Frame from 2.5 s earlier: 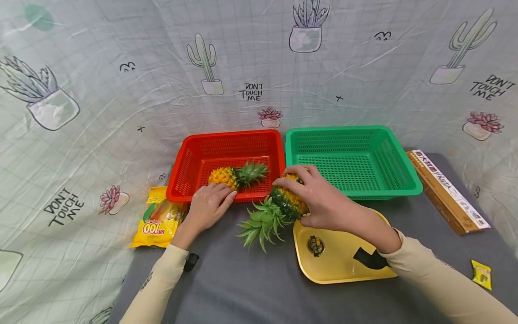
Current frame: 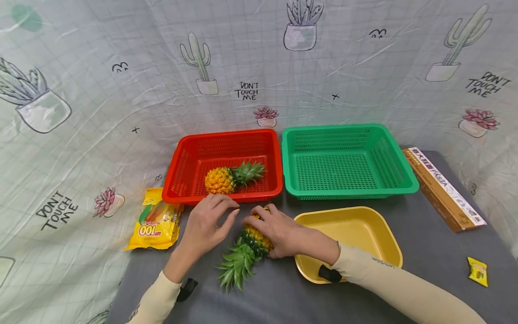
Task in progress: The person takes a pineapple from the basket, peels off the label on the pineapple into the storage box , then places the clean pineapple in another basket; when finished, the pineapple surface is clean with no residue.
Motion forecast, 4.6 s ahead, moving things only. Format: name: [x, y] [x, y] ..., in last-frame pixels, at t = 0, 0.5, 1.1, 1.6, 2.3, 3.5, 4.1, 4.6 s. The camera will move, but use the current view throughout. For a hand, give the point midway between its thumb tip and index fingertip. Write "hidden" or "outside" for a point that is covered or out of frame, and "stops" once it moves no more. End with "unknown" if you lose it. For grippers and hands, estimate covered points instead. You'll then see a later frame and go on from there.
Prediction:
left hand: [235, 212] [245, 233] [248, 235] stops
right hand: [253, 240] [252, 236] [249, 236] [249, 235] [249, 233] [255, 215] [264, 217] [268, 218]

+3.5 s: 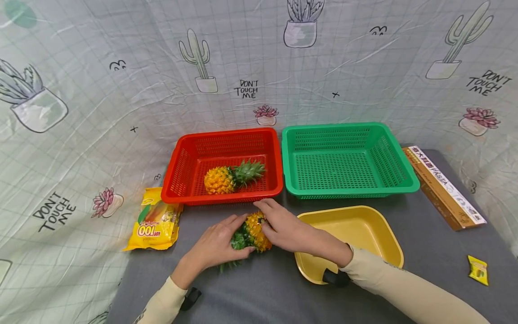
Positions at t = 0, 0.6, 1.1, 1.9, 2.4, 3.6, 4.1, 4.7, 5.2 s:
round black and gold label: hidden [267, 219] [267, 220] [272, 220] [296, 219] [337, 244] stops
right hand: [255, 214] [264, 217] [269, 217] [275, 214] [297, 214] [333, 237] [336, 239] [333, 235] [303, 228]

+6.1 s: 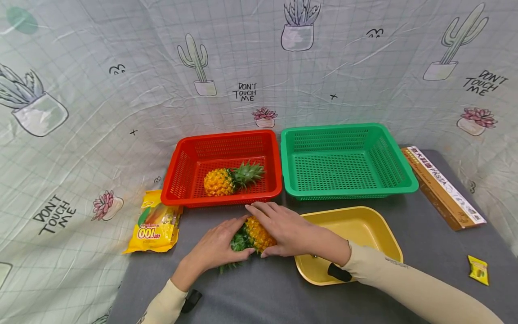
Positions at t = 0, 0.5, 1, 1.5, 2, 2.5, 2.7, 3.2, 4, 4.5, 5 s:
small pineapple with leafy crown: [253, 236] [251, 235] [251, 235] [252, 235] [255, 233] [256, 233] [256, 233] [257, 234] [256, 229] [248, 187] [238, 153]
right hand: [251, 233] [252, 236] [252, 237] [253, 235] [284, 206] [332, 193] [340, 196] stops

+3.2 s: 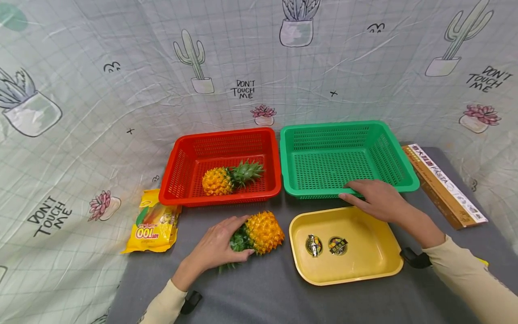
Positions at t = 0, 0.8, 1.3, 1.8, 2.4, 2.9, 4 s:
small pineapple with leafy crown: [256, 234] [255, 229] [246, 188] [236, 153] [231, 145] [229, 151] [224, 153]
left hand: [250, 235] [247, 229] [237, 190] [228, 154] [223, 146] [223, 151] [258, 188]

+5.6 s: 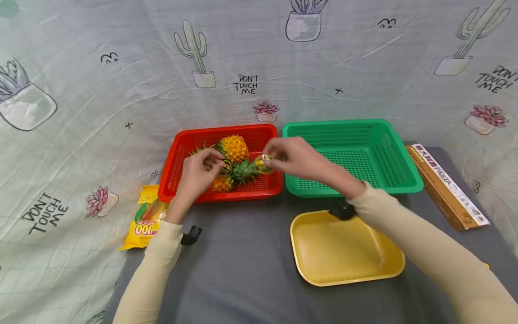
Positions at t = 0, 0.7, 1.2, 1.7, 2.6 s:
round black and gold label: [264, 163] [232, 147] stops
yellow candy bag: [147, 219] [147, 219] [147, 219] [158, 214] [133, 239]
small yellow wrapped candy: [486, 266] [486, 266] [486, 266] [474, 263] [418, 224]
right hand: [267, 166] [236, 148] [271, 144] [449, 254] [404, 227]

